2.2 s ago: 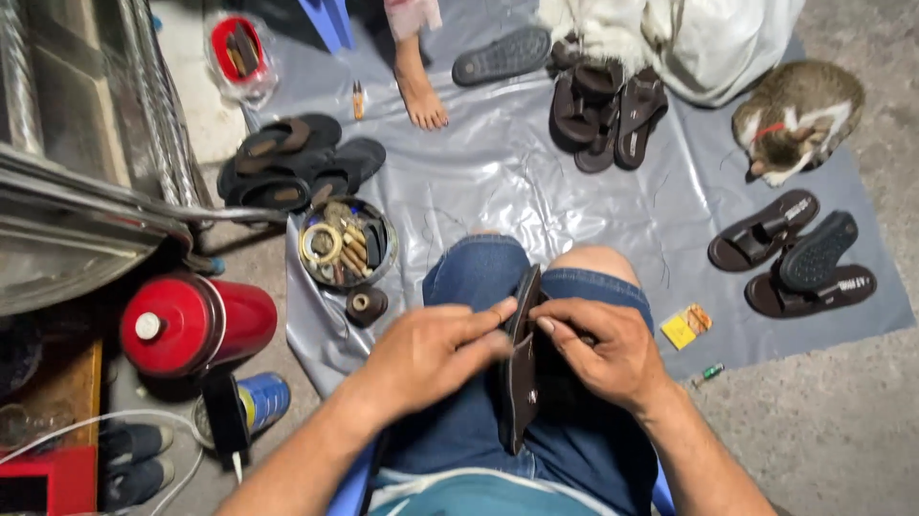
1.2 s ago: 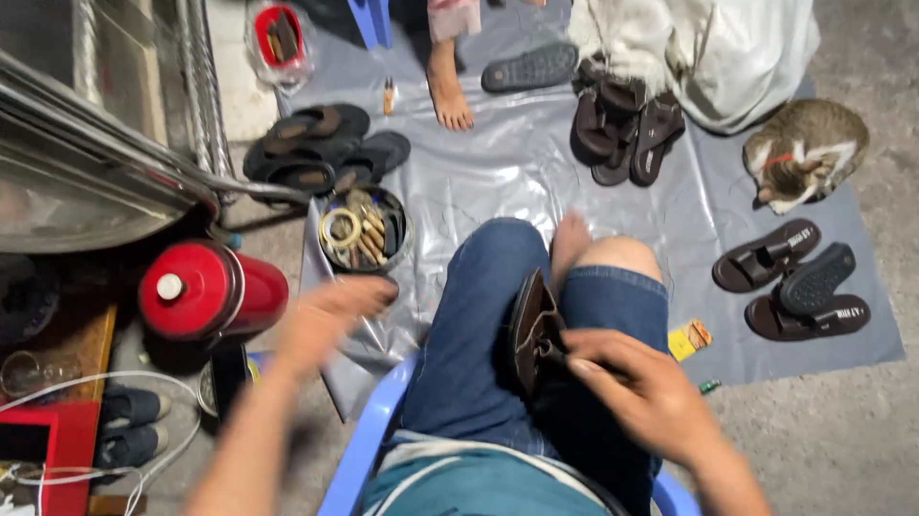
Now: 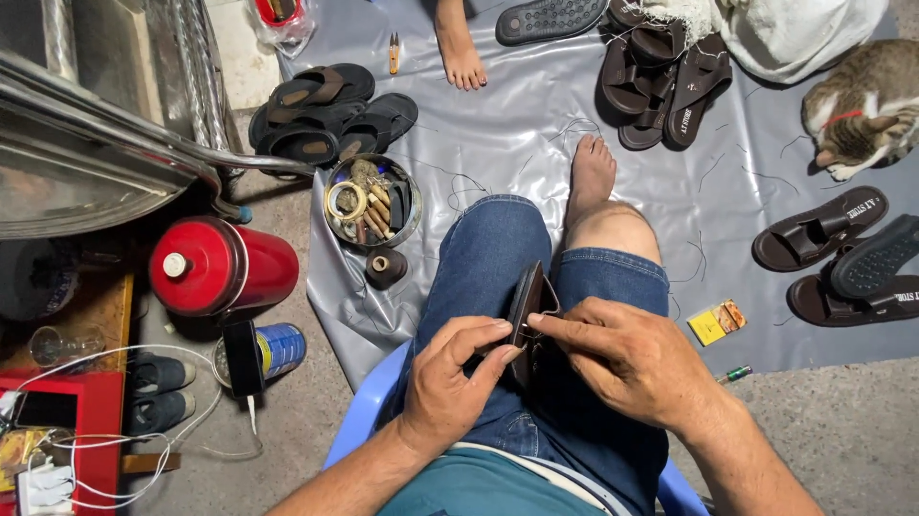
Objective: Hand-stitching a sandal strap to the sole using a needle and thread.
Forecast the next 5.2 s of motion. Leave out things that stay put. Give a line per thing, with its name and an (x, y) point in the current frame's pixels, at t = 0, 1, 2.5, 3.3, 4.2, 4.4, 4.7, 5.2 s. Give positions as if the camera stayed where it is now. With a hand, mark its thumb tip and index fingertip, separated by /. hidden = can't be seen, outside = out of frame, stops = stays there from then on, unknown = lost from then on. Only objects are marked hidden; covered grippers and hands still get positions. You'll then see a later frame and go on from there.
stitching awl: hidden hidden (597, 350) (580, 330) (532, 347) (545, 379) (565, 355) (560, 346)
thin stitching thread: (551, 298) (539, 286) (544, 327) (539, 326) (524, 333) (529, 327) (537, 320) (541, 334)
left hand: (512, 351)/(506, 329) (498, 343)/(497, 323) (520, 330)/(525, 320) (515, 321)/(517, 311) (497, 326)/(496, 318) (495, 338)/(503, 328) (503, 360)/(505, 351) (479, 346)/(490, 303)
right hand: (573, 348)/(530, 317) (533, 338)/(515, 307) (579, 370)/(564, 298) (564, 338)/(566, 337) (507, 381)/(516, 308) (519, 362)/(521, 372) (545, 352)/(542, 349) (600, 356)/(587, 311)

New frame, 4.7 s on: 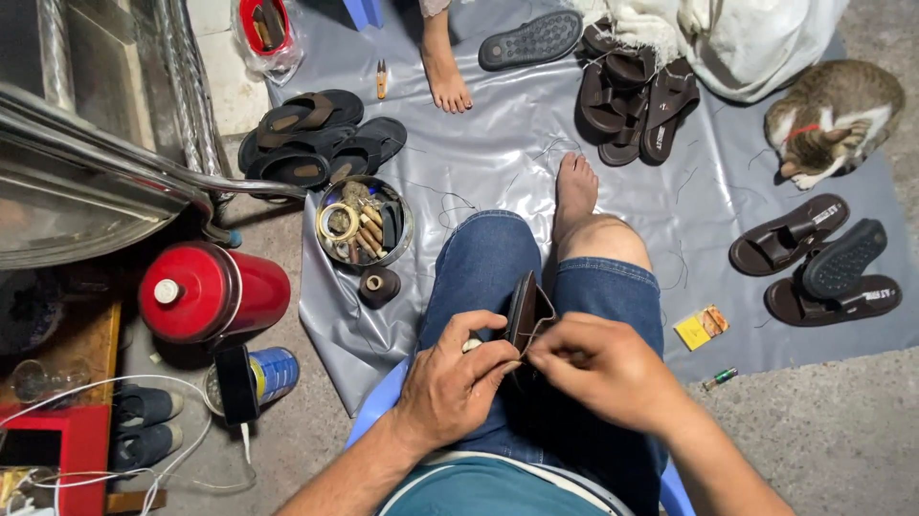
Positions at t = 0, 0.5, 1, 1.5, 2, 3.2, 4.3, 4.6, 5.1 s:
stitching awl: (569, 355) (565, 346) (561, 336) hidden hidden (519, 316) (585, 325) (548, 333) (568, 331)
thin stitching thread: (541, 322) (544, 337) (541, 329) (538, 322) (548, 294) (541, 288) (528, 315) (524, 322) (548, 334)
small white wax piece: (472, 345) (468, 349) (463, 354) (473, 355) (481, 355) hidden (491, 325) (475, 321) (468, 333)
left hand: (511, 362)/(512, 353) (488, 348)/(497, 307) (473, 382)/(498, 339) (402, 265)/(414, 263) (516, 349)/(506, 315) (464, 344)/(471, 345) (529, 318)/(536, 312) (509, 343)/(515, 336) (495, 335)/(503, 286)
right hand: (549, 353)/(547, 351) (601, 355)/(587, 313) (537, 328)/(530, 316) (582, 346)/(548, 302) (576, 342)/(527, 309) (547, 343)/(522, 310) (559, 330)/(551, 300) (536, 339)/(532, 336) (659, 302)/(674, 256)

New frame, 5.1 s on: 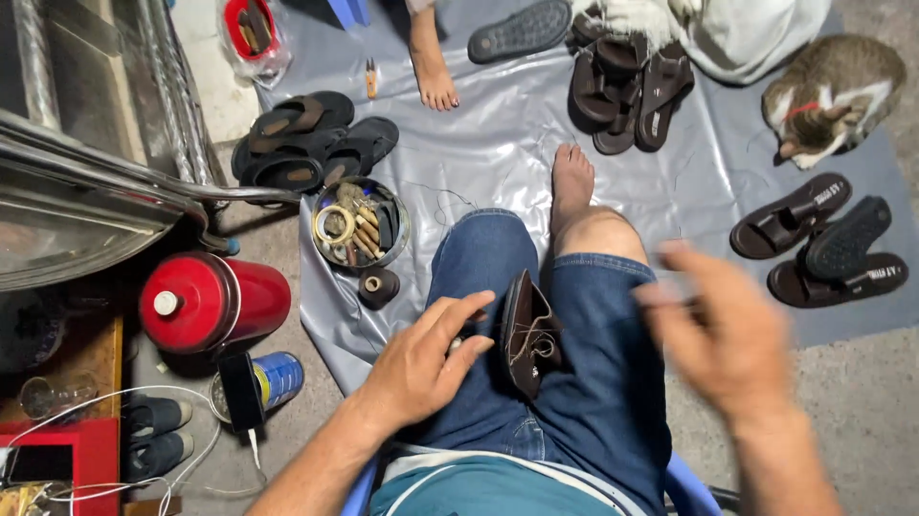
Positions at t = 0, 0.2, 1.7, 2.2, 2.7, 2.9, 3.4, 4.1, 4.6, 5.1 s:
stitching awl: (556, 335) (566, 333) hidden (512, 315) (514, 317) (511, 314) (596, 330) (607, 325) hidden hidden
thin stitching thread: (538, 338) (523, 340) hidden hidden (512, 353) (529, 347) (570, 334) (559, 328) (529, 341) (543, 336)
small white wax piece: (455, 343) (425, 306) hidden hidden hidden (463, 333) hidden hidden (480, 319) (465, 322)
left hand: (483, 344)/(489, 293) (473, 353)/(486, 356) (512, 351)/(502, 323) (502, 349)/(500, 326) (479, 335)/(486, 319) (491, 331)/(492, 297) (544, 346)/(543, 300) (555, 334)/(553, 318) (514, 313)/(517, 314) (498, 347)/(502, 342)
right hand: (648, 300)/(661, 253) (551, 333)/(543, 321) (570, 336)/(518, 310) (534, 333)/(518, 310) (540, 340)/(516, 312) (536, 340)/(515, 309) (635, 348)/(580, 298) (572, 324)/(569, 324) (545, 327)/(538, 330) (841, 262)/(852, 281)

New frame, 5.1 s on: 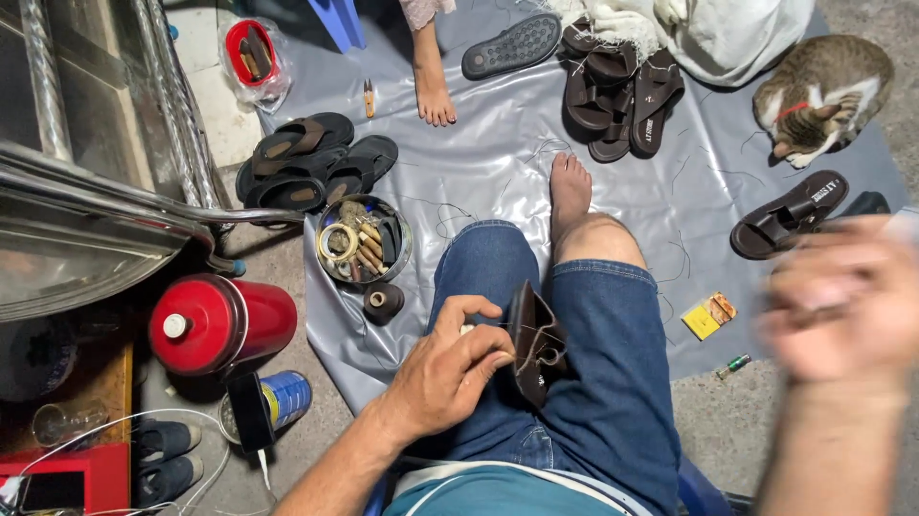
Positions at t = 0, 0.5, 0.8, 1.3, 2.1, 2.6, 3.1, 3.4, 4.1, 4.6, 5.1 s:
dark brown sandal: (533, 344) (517, 341) (514, 333) (524, 341) (521, 334) (519, 327) (520, 337) (521, 334) (535, 342) (531, 342) (527, 335)
stitching awl: hidden hidden hidden hidden hidden (514, 309) (520, 314) (540, 313) (587, 310) (630, 284) hidden
thin stitching thread: (546, 341) (539, 343) (535, 343) (528, 345) hidden hidden hidden hidden (550, 307) (547, 305) (537, 325)
small white wax piece: (467, 330) (434, 308) hidden hidden (494, 355) hidden hidden hidden hidden hidden hidden
left hand: (501, 352)/(504, 348) (469, 362)/(482, 372) (507, 371)/(506, 299) (398, 278)/(403, 275) (515, 350)/(507, 324) (510, 348)/(503, 321) (498, 336)/(504, 330) (495, 331)/(515, 296) (536, 315)/(542, 305) (524, 312)/(526, 296) (514, 331)/(521, 323)
right hand: (834, 256)/(847, 274) (539, 324)/(532, 315) (541, 314)/(527, 307) (575, 335)/(536, 304) (571, 335)/(520, 311) (534, 329)/(518, 309) (545, 338)/(522, 309) (545, 337)/(523, 306) (606, 326)/(566, 290) (578, 294)/(575, 274) (539, 319)/(534, 323)

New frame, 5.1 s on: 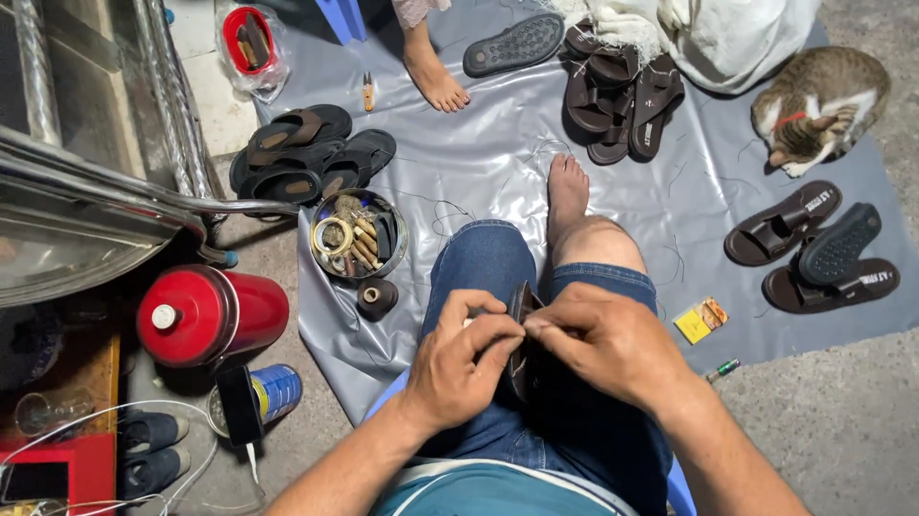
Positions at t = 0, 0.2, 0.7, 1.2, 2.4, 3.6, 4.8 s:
dark brown sandal: (521, 341) (524, 342) (520, 348) (518, 345) (506, 348) (498, 333) (487, 331)
stitching awl: hidden hidden hidden (568, 331) hidden hidden (474, 339)
thin stitching thread: (532, 332) (528, 341) (535, 343) (516, 366) hidden hidden hidden
small white wax piece: hidden (464, 325) hidden hidden hidden (459, 350) (428, 358)
left hand: (509, 338)/(516, 330) (504, 347)/(509, 337) (470, 343)/(484, 328) (493, 337)/(506, 314) (355, 317)/(381, 317) (484, 359)/(479, 311) (454, 353)/(453, 331)
right hand: (534, 326)/(530, 329) (572, 327)/(570, 332) (549, 336)/(542, 318) (533, 317)/(524, 317) (587, 383)/(581, 372) (531, 358)/(491, 336) (507, 362)/(480, 337)

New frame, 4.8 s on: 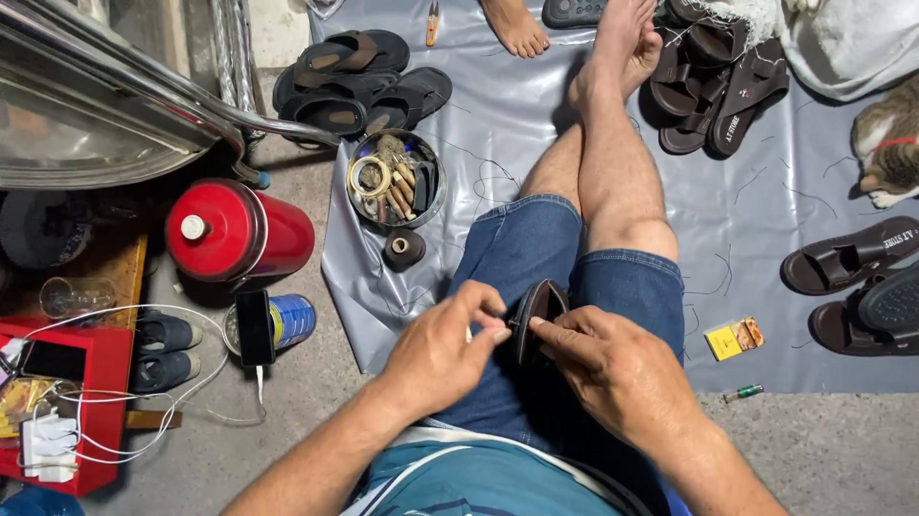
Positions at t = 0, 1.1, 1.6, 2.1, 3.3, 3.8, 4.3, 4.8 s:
dark brown sandal: (537, 318) (553, 324) (557, 332) (548, 339) (552, 327) (552, 326) (544, 326) (542, 324)
stitching awl: (523, 324) (553, 352) (570, 353) (589, 354) hidden hidden (532, 323) hidden
thin stitching thread: hidden (535, 341) (574, 329) (518, 345) hidden hidden (510, 338) hidden
small white wax piece: (470, 334) (490, 342) (481, 353) (471, 364) hidden hidden (434, 354) hidden
left hand: (499, 335)/(502, 311) (529, 372)/(535, 361) (508, 358)/(516, 323) (515, 398)/(525, 326) (525, 344)/(538, 305) (526, 344)/(534, 307) (471, 360)/(477, 356) (505, 348)/(533, 315)
right hand: (554, 356)/(531, 324) (546, 358)/(546, 349) (634, 342)/(639, 307) (555, 338)/(544, 326) (593, 353)/(542, 323) (571, 364)/(537, 322) (560, 348)/(542, 319) (561, 364)/(536, 327)

